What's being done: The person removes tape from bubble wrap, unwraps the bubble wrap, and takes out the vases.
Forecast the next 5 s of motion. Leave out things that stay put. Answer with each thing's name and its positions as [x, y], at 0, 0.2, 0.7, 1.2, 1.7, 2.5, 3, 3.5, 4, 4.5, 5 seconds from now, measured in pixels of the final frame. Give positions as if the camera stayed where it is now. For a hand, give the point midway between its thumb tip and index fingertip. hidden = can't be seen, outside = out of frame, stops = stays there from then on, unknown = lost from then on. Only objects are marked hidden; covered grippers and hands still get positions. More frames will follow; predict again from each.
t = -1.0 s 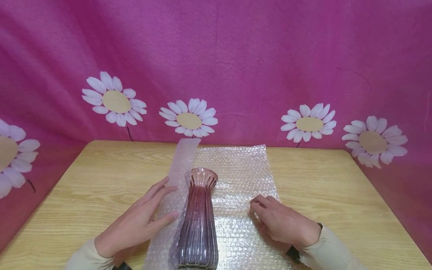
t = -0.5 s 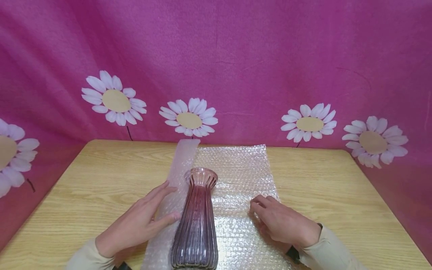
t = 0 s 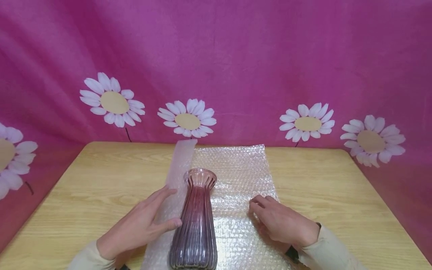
left hand: [185, 200] [185, 201] [184, 200] [183, 200] [183, 200] [181, 198] [175, 194] [174, 193] [171, 192] [167, 192] [166, 198]

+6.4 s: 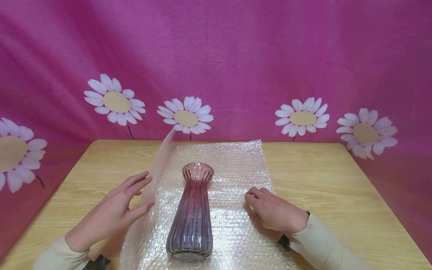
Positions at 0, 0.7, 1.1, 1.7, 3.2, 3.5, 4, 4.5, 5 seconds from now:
left hand: [159, 189] [157, 188] [157, 188] [156, 188] [163, 191] [166, 190] [172, 194] [182, 194] [189, 189]

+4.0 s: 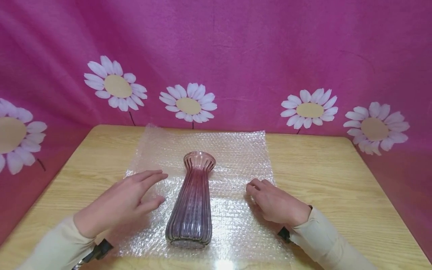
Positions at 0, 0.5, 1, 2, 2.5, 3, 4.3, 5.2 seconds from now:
left hand: [172, 184] [183, 183] [190, 179] [196, 175] [198, 175] [198, 177] [201, 182] [202, 182]

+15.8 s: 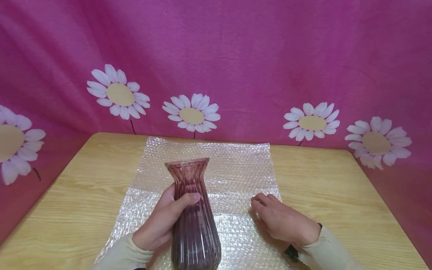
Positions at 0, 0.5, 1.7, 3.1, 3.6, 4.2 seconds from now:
left hand: [202, 189] [204, 188] [211, 194] [213, 200] [215, 200] [216, 205]

